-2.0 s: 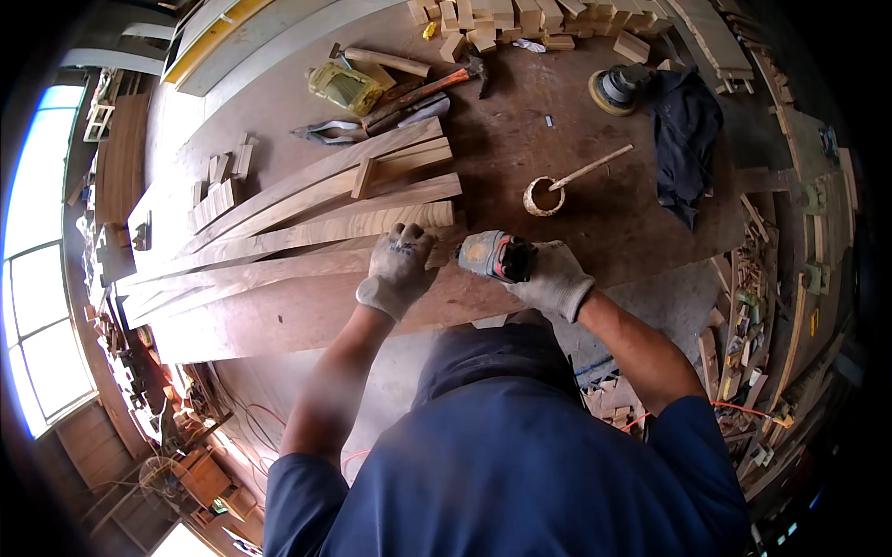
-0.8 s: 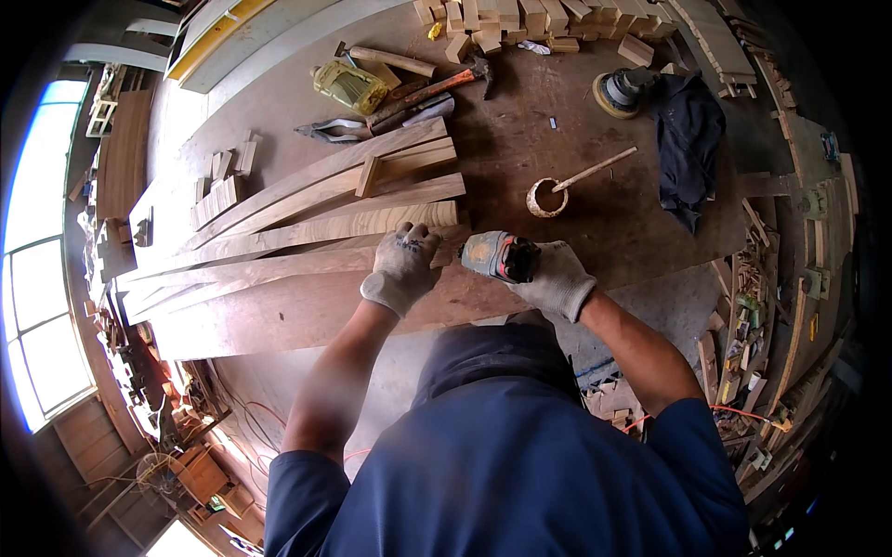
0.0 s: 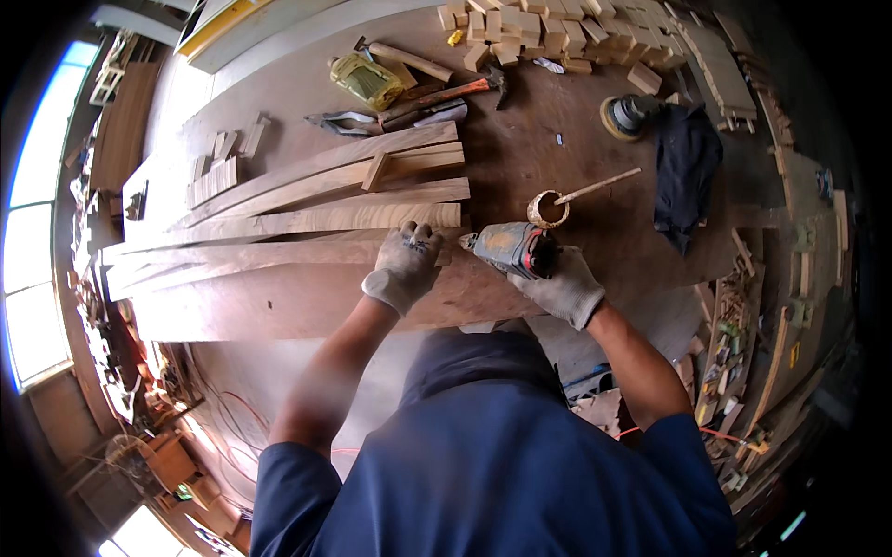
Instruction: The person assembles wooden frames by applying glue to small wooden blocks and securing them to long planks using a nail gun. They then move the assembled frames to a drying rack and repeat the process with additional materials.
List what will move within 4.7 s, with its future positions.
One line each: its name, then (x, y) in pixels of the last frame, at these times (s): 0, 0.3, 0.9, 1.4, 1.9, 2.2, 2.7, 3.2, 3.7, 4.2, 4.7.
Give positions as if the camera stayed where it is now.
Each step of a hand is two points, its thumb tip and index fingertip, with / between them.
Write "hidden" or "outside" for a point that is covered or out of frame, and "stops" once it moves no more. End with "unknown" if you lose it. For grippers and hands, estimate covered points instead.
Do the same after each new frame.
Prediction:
gray and red nail gun: (513, 249) (468, 220) (364, 206) (343, 217) (327, 230) (326, 234) (327, 235) (323, 237) (459, 265) (633, 239) (607, 222)
long curved wooden plank: (265, 253) (262, 255) (267, 252) (268, 250) (273, 243) (269, 247) (269, 249) (266, 251) (231, 262) (236, 257) (228, 261)
left hand: (437, 269)/(437, 241) (446, 250)/(449, 234) (474, 247)/(469, 229) (475, 222)/(477, 203) (475, 227)/(471, 198) (480, 229)/(473, 195) (479, 236)/(473, 206) (477, 234)/(473, 211) (441, 243)/(448, 235) (430, 243)/(430, 241) (422, 246)/(425, 238)
right hand: (514, 273)/(514, 258) (494, 242)/(494, 219) (427, 226)/(434, 218) (407, 228)/(411, 214) (388, 229)/(416, 219) (386, 231)/(409, 215) (388, 232)/(407, 218) (385, 236)/(402, 219) (514, 291)/(534, 260) (628, 258)/(644, 257) (595, 254)/(619, 221)

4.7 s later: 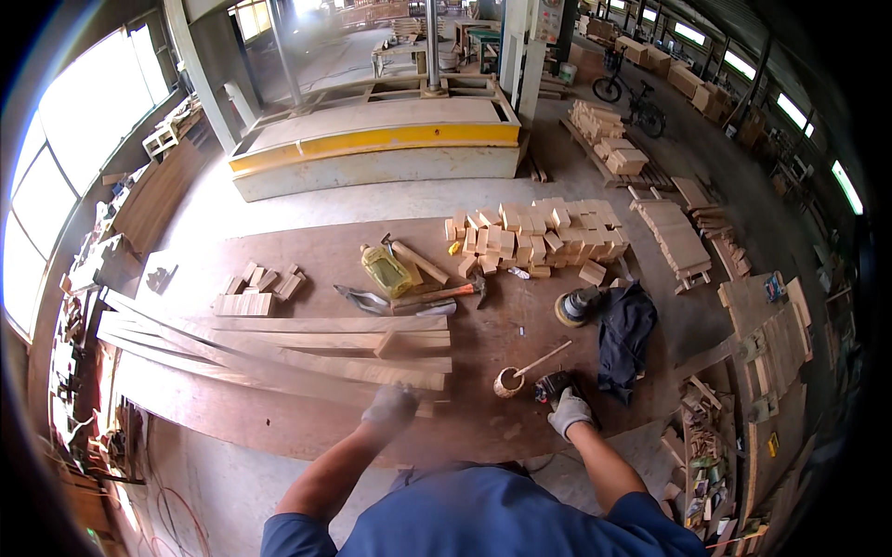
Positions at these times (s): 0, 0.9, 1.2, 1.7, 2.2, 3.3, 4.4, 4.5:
gray and red nail gun: (556, 389) (552, 395) (552, 394) (565, 405) stops
small wooden block: (386, 344) (386, 344) (386, 344) (386, 344) (386, 344) (386, 344) (450, 374) (453, 379)
long curved wooden plank: (251, 369) (253, 372) (251, 372) (256, 372) (262, 373) (209, 363) (223, 368) (223, 368)
long curved wooden plank: (276, 352) (276, 352) (276, 352) (276, 352) (276, 352) (262, 359) (266, 369) (266, 369)
left hand: (410, 404)/(412, 399) (410, 407)/(415, 402) (410, 411)/(412, 402) (423, 410)/(426, 402) (415, 413)/(422, 403) (335, 411)/(341, 391) (439, 383)/(445, 382) (440, 389)/(447, 388)
right hand: (551, 418)/(571, 390) (540, 423)/(562, 395) (541, 422)/(563, 392) (505, 449)/(520, 425) (459, 408)/(468, 388) (457, 410)/(459, 386) (449, 400)/(450, 406) (452, 405)/(449, 411)

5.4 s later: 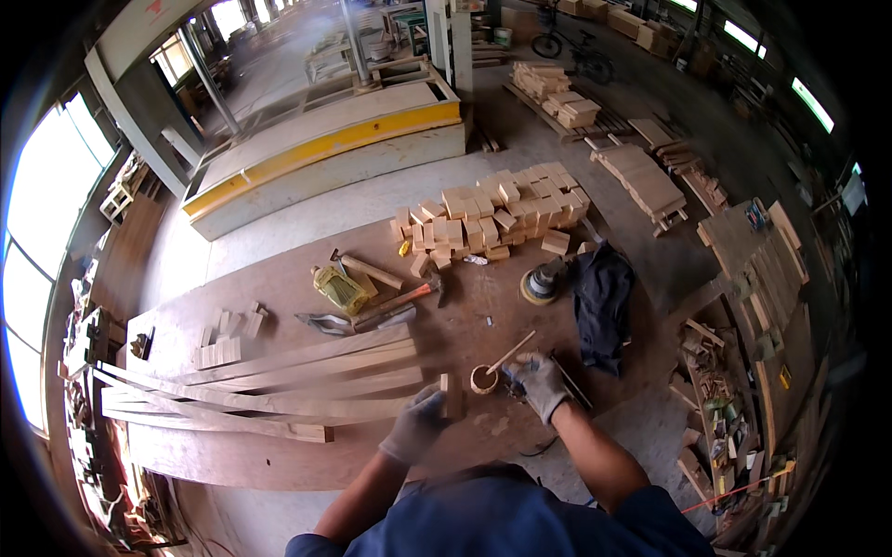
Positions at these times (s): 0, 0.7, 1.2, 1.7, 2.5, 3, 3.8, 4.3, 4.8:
wooden glue stick: (511, 352) (504, 366) (518, 366) (528, 367) (534, 374) (530, 367) (518, 382) (527, 371) (530, 370)
small wooden block: (449, 394) (436, 385) (447, 387) (451, 385) (460, 383) (466, 386) (461, 379) stops
left hand: (442, 394)/(456, 389) (433, 393)/(441, 389) (441, 392)/(451, 385) (441, 389)/(453, 382) (451, 387)/(464, 381) (467, 400)/(472, 385) (455, 384)/(468, 374) stops
right hand: (506, 368)/(510, 364) (500, 359)/(509, 368) (515, 357)/(515, 368) (532, 351)/(527, 363) (566, 355)/(552, 365) (553, 357)/(541, 362) (535, 371)/(525, 376) (546, 365)/(535, 370) (551, 364)/(539, 366)

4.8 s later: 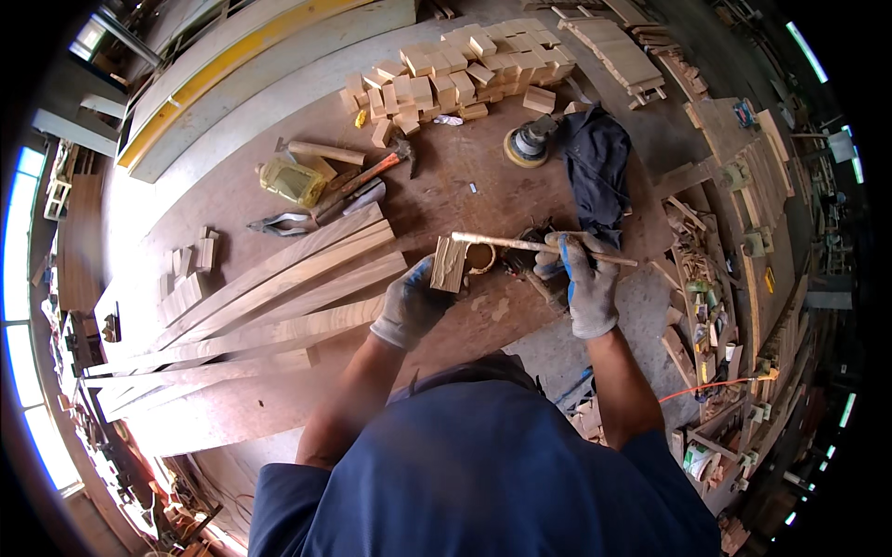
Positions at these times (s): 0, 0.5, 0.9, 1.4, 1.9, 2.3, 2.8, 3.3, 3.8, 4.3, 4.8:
wooden glue stick: (544, 248) (540, 257) (533, 275) (530, 289) (526, 264) (524, 272) (520, 275) (548, 244) (506, 233) (509, 221) (509, 221)
small wooden block: (449, 265) (445, 263) (440, 255) (436, 250) (442, 252) (443, 253) (440, 261) (439, 270) (357, 305) (398, 302) (405, 300)
left hand: (449, 274)/(454, 259) (446, 272)/(454, 259) (418, 255)/(441, 245) (413, 249)/(437, 239) (418, 250)/(442, 241) (423, 254)/(445, 246) (439, 275)/(441, 258) (427, 275)/(446, 263) (365, 320)/(351, 292) (397, 316)/(406, 286) (402, 316)/(410, 283)
right hand: (567, 239)/(551, 242) (567, 242)/(551, 246) (546, 267)/(534, 270) (541, 280)/(532, 279) (537, 265)/(525, 264) (538, 264)/(525, 264) (540, 263)/(527, 262) (561, 240)/(550, 242) (495, 232)/(496, 240) (531, 286)/(542, 256) (534, 290)/(542, 255)

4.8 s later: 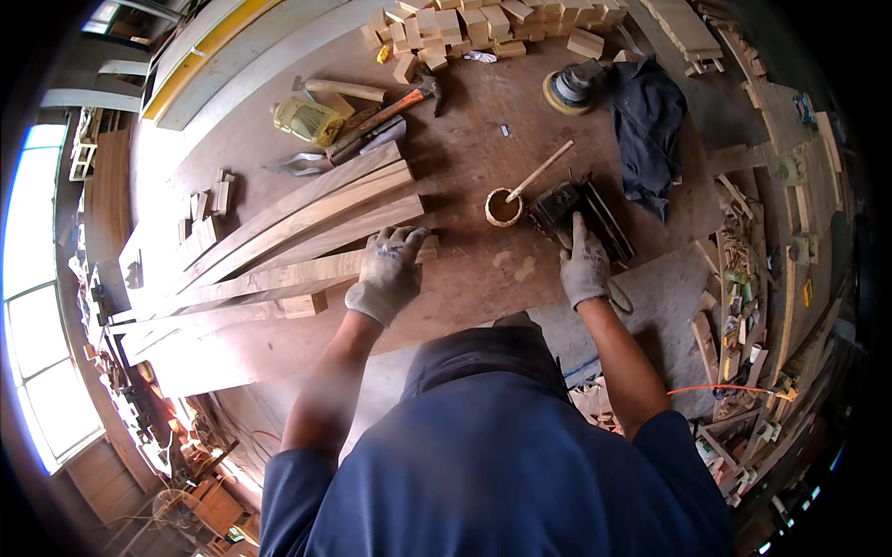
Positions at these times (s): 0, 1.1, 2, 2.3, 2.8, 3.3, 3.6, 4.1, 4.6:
gray and red nail gun: (571, 213) (503, 262) (470, 260) (466, 261) (464, 261) (465, 263) (469, 262) (329, 265) (254, 281)
small wooden block: (420, 249) (407, 265) (410, 264) (410, 264) (411, 265) (413, 265) (411, 265) (414, 258) (416, 251)
long curved wooden plank: (261, 281) (257, 289) (260, 289) (259, 289) (259, 290) (259, 291) (258, 289) (248, 295) (248, 292)
left hand: (415, 265)/(425, 231) (409, 276)/(410, 250) (408, 273)/(408, 250) (408, 275)/(409, 249) (407, 274)/(409, 249) (410, 274)/(411, 249) (410, 274)/(410, 250) (430, 256)/(429, 246) (451, 230)/(450, 211)
right hand: (565, 251)/(578, 214) (519, 289)/(514, 273) (488, 278)/(491, 274) (486, 279)/(486, 273) (485, 280)/(482, 269) (484, 279)/(484, 270) (489, 279)/(488, 266) (445, 245)/(448, 229) (379, 244)/(390, 231)

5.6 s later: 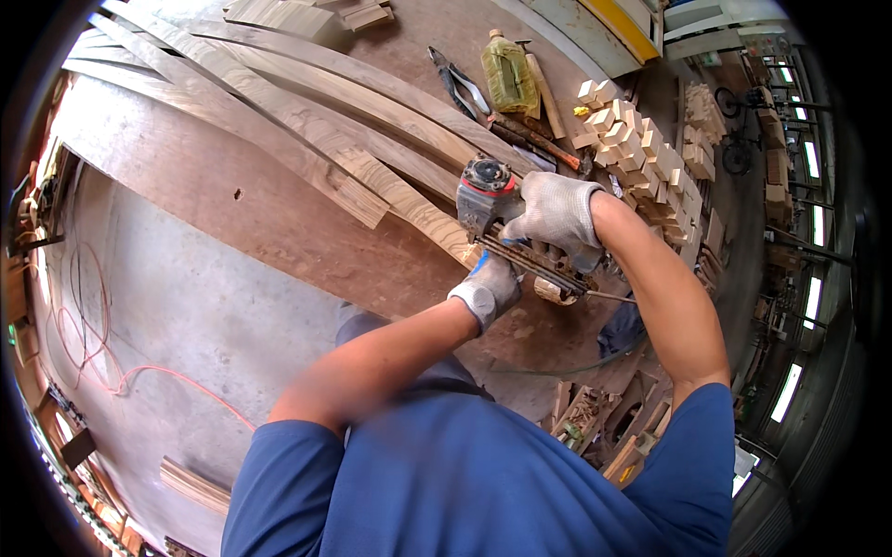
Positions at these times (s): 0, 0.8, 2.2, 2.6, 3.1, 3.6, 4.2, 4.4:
gray and red nail gun: (486, 199) (475, 198) (566, 314) (565, 321) (576, 338) stops
long curved wooden plank: (237, 116) (237, 116) (237, 116) (237, 116) (237, 116) (237, 116) (171, 97) (178, 93)
long curved wooden plank: (302, 125) (302, 125) (263, 102) (258, 100) (263, 99) (267, 87) stops
left hand: (520, 266)/(532, 246) (520, 273)/(530, 245) (455, 240)/(453, 237) (440, 240)/(449, 230) (451, 239)/(461, 228) (320, 284)/(322, 264) (258, 325)/(255, 320) (262, 331)/(256, 326)
right hand: (509, 237)/(528, 234) (503, 236)/(525, 230) (556, 328)/(568, 318) (532, 335)/(558, 318) (493, 335)/(515, 312) (365, 275)/(386, 251) (366, 213)/(378, 173) (364, 215)/(375, 181)

